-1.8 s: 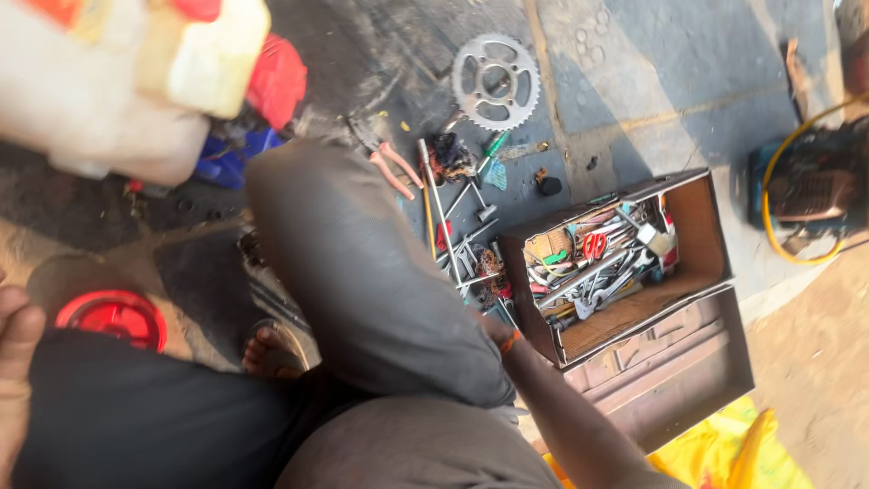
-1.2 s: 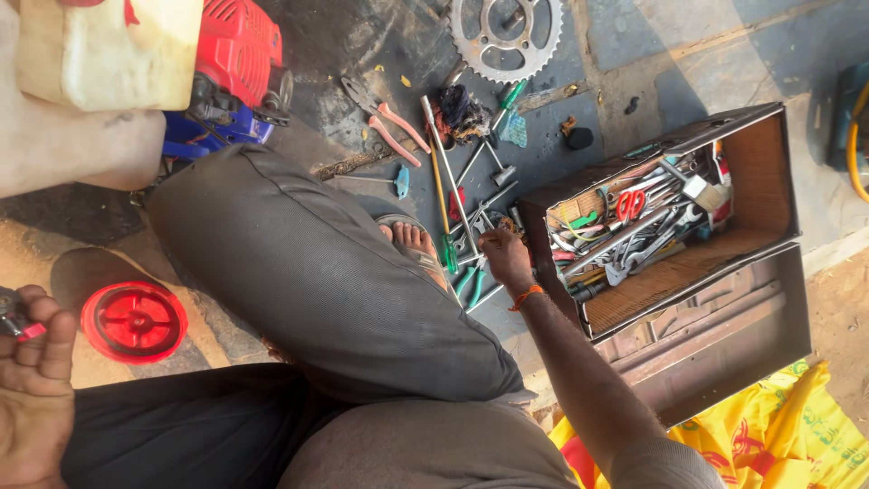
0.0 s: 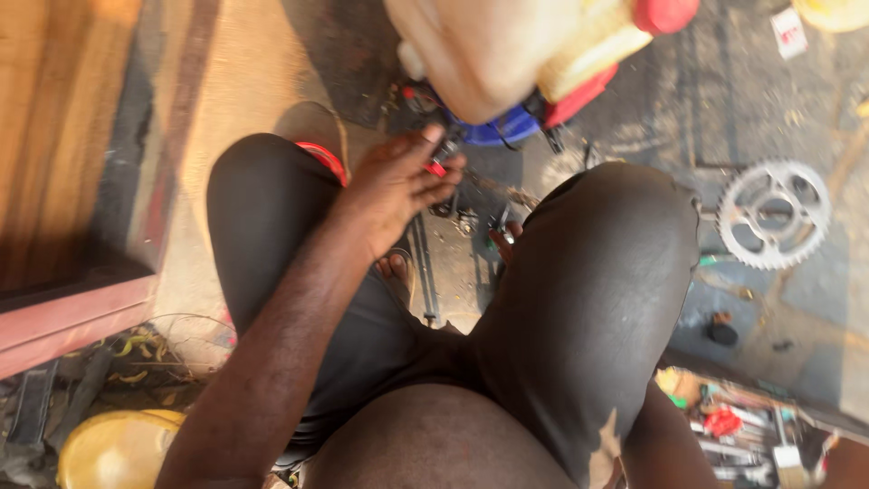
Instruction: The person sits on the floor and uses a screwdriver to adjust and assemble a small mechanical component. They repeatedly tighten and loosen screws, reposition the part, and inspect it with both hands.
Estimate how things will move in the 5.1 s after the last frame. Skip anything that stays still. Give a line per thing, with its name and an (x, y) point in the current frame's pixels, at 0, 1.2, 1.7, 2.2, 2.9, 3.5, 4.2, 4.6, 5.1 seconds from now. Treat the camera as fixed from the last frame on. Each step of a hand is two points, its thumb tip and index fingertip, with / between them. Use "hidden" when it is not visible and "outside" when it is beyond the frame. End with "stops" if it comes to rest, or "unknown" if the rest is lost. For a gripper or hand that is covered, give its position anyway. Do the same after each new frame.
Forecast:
green-handled screwdriver: hidden outside (687, 221) (648, 204) (629, 220) (630, 197) (640, 187) stops
small black carburetor part with red lever: (441, 153) (583, 150) (585, 181) (567, 175) (567, 186) (565, 164) (568, 142) (570, 154) (564, 153)
left hand: (429, 131)/(436, 141) (546, 132)/(577, 134) (563, 161)/(590, 168) (544, 151)/(569, 162) (548, 159)/(573, 174) (555, 145)/(568, 133) (554, 154)/(576, 121) (551, 166)/(572, 137) (548, 165)/(569, 136)
right hand: (582, 272)/(588, 264) outside (668, 230)/(746, 223) (633, 216)/(699, 211) (615, 230)/(679, 219) (645, 191)/(651, 194) (636, 194)/(637, 182) (642, 195)/(642, 174) (634, 199)/(642, 176)

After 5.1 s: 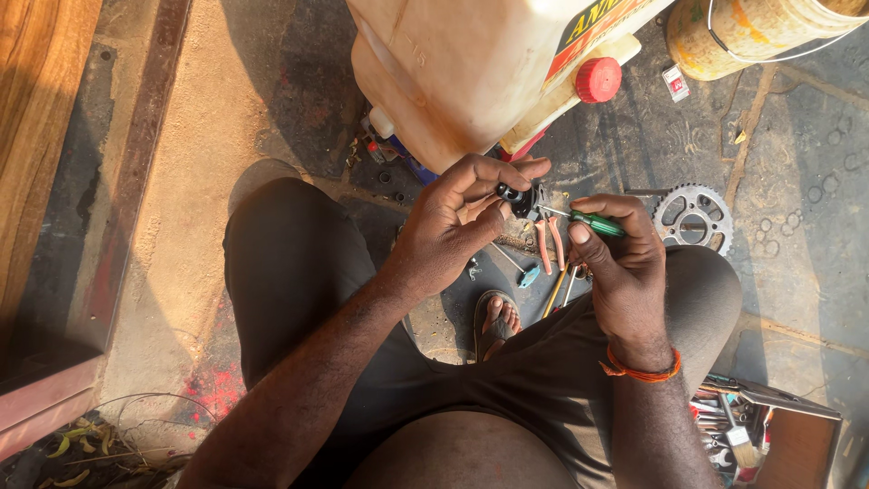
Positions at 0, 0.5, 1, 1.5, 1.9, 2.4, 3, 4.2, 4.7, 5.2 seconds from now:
green-handled screwdriver: (581, 219) (577, 216) (576, 219) (567, 222) (568, 221) (567, 219) (574, 214) (553, 220) stops
small black carburetor part with red lever: (520, 198) (517, 195) (520, 196) (519, 197) (519, 196) (515, 193) (515, 194) (492, 196) (495, 207) (497, 209)
left hand: (508, 209)/(522, 185) (505, 207)/(519, 181) (506, 207)/(520, 182) (503, 208)/(519, 181) (505, 206)/(519, 183) (499, 205)/(514, 179) (500, 203)/(516, 177) (479, 194)/(489, 178) (478, 198)/(491, 186) (481, 198)/(492, 188)
right hand: (578, 229)/(581, 210) (579, 229)/(579, 213) (581, 227)/(577, 210) (580, 219)/(562, 210) (581, 218)/(567, 208) (572, 224)/(563, 214) (580, 224)/(573, 205) (547, 230)/(556, 214) stops

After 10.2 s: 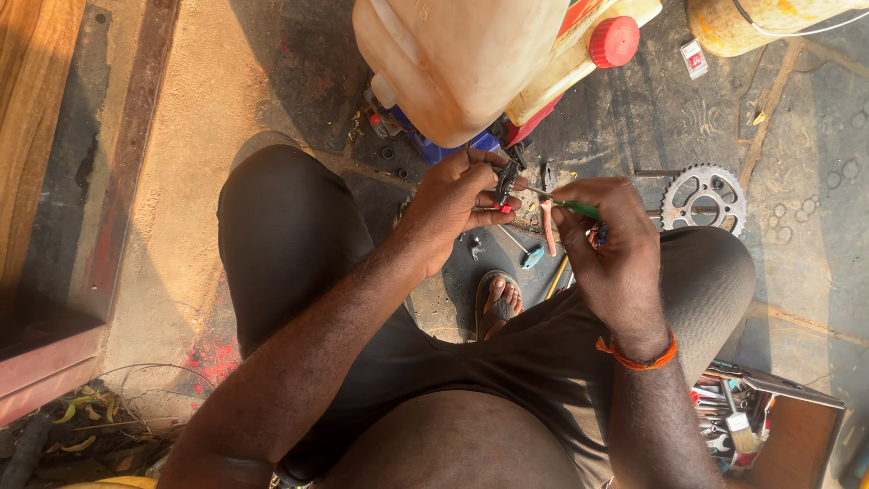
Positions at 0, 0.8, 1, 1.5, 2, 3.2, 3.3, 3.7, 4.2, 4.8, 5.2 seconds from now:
green-handled screwdriver: (568, 204) (579, 190) (578, 187) (594, 199) (565, 227) (567, 241) (555, 236) (555, 232) (566, 233) (564, 235) (584, 222)
small black carburetor part with red lever: (506, 183) (518, 173) (514, 172) (522, 181) (502, 195) (496, 221) (494, 214) (493, 211) (508, 216) (509, 220) (502, 187)
left hand: (490, 173)/(502, 167) (519, 189)/(518, 159) (520, 189)/(520, 159) (515, 179)/(532, 169) (492, 178)/(513, 182) (487, 197)/(509, 196) (482, 196)/(506, 198) (482, 196)/(504, 201) (502, 199)/(522, 203) (504, 200)/(525, 205) (496, 169)/(514, 174)
right hand: (551, 211)/(567, 189) (582, 197)/(577, 174) (576, 198)/(571, 178) (573, 200)/(571, 184) (542, 221)/(547, 206) (542, 238)/(532, 224) (534, 235)/(535, 223) (529, 230)/(540, 220) (539, 229)/(546, 223) (540, 229)/(552, 227) (578, 196)/(568, 205)

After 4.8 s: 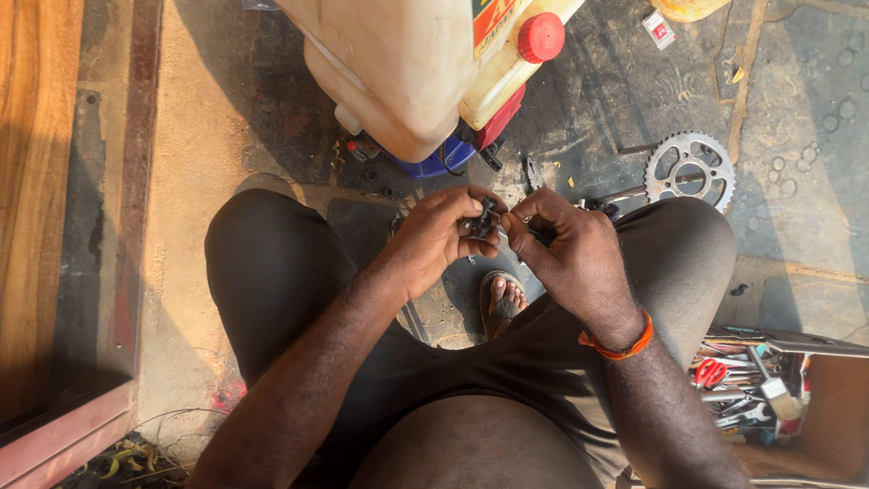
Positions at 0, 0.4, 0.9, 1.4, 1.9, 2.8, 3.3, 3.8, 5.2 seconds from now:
green-handled screwdriver: (532, 228) (549, 213) (536, 199) (538, 192) (540, 195) (545, 200) (565, 195) (563, 191) (539, 204)
small black carburetor part with red lever: (482, 221) (470, 192) (489, 190) (499, 190) (503, 190) (504, 193) (465, 175) (459, 187) (481, 198)
long thin metal screw: hidden hidden hidden hidden hidden hidden (531, 192) (529, 195) (499, 200)
left hand: (474, 204)/(496, 205) (461, 177)/(481, 178) (479, 182)/(491, 173) (485, 187)/(494, 173) (489, 187)/(498, 173) (489, 189)/(499, 175) (447, 165)/(463, 161) (436, 167)/(464, 166) (461, 181)/(477, 186)
right hand: (508, 226)/(520, 222) (538, 189)/(532, 199) (509, 204)/(504, 202) (517, 197)/(513, 199) (520, 197)/(516, 199) (532, 202)/(524, 204) (548, 199)/(540, 200) (548, 201)/(540, 200) (510, 209)/(519, 208)

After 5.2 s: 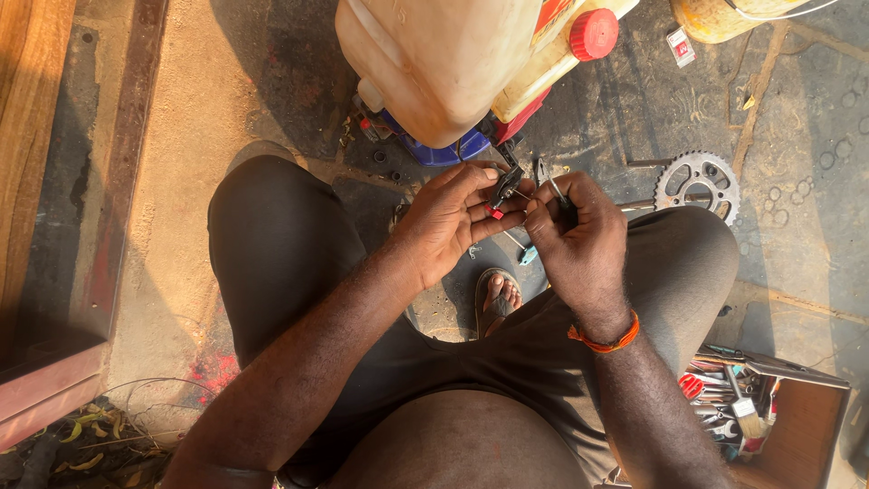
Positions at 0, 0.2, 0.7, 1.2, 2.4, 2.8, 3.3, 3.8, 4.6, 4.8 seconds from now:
green-handled screwdriver: (563, 202) (569, 202) (565, 206) (519, 226) (545, 213) (545, 209) (546, 205) (568, 203) (567, 194) (566, 196)
small black carburetor part with red lever: (505, 190) (505, 189) (493, 187) (477, 180) (498, 205) (483, 214) (510, 199) (520, 204) (516, 197) (512, 197)
long thin metal screw: (523, 194) (524, 193) (520, 197) (476, 215) hidden hidden hidden hidden (475, 226) (473, 227)
left hand: (487, 170)/(502, 177) (485, 168)/(503, 175) (476, 167)/(503, 178) (462, 151)/(499, 161) (484, 174)/(503, 195) (473, 157)/(530, 173) (483, 158)/(521, 177) (505, 179)/(524, 182) (496, 169)/(516, 178) (495, 170)/(513, 177)
right hand: (533, 204)/(543, 205) (536, 201)/(540, 200) (539, 204)/(544, 207) (492, 230)/(498, 209) (504, 224)/(500, 190) (486, 233)/(493, 205) (513, 199)/(522, 175) (534, 188)/(532, 179) stops

